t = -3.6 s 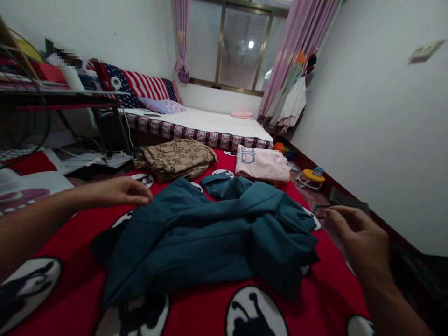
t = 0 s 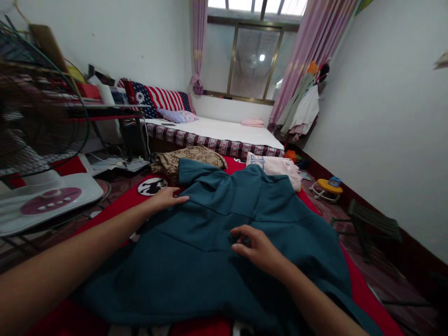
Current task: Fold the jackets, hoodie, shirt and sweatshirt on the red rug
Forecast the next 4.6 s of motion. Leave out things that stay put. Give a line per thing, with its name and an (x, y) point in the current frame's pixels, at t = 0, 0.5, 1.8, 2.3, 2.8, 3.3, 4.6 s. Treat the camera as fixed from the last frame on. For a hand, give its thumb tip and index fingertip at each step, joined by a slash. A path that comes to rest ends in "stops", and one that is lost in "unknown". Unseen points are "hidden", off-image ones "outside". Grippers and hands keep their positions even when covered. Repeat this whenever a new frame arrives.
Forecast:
teal jacket: (227, 243) (239, 242) (227, 237) (228, 238) (231, 237) (217, 242) (213, 233)
left hand: (188, 197)/(184, 194) (215, 225)/(206, 235) (192, 134)/(194, 130) (180, 167)/(175, 153) (156, 225)/(157, 212) (163, 203)/(168, 195) (263, 282)/(271, 289)
right hand: (232, 246)/(229, 234) (234, 237)/(230, 240) (234, 237)/(230, 239) (230, 241)/(227, 239) (228, 244)/(225, 241) (237, 243)/(232, 233) (310, 225)/(310, 217)

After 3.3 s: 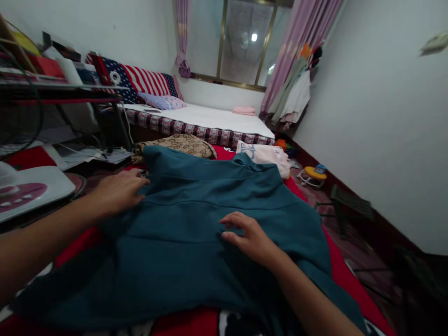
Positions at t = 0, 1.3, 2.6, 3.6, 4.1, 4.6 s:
teal jacket: (203, 233) (202, 223) (202, 219) (212, 226) stops
left hand: (143, 196)/(150, 187) (250, 268)/(257, 274) (234, 197)/(232, 186) (224, 185)/(221, 178) (217, 183)/(214, 175) (216, 183)/(214, 176)
right hand: (223, 233)/(219, 223) (296, 211)/(297, 203) (225, 178)/(225, 170) (246, 197)/(246, 185) (259, 192)/(256, 184) (279, 187)/(281, 187)

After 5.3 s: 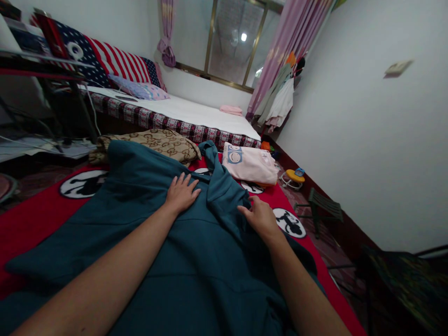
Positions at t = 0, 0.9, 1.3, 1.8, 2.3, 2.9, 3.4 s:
right hand: (240, 207)/(247, 200) (262, 205)/(266, 198) (257, 208)/(254, 207) unknown

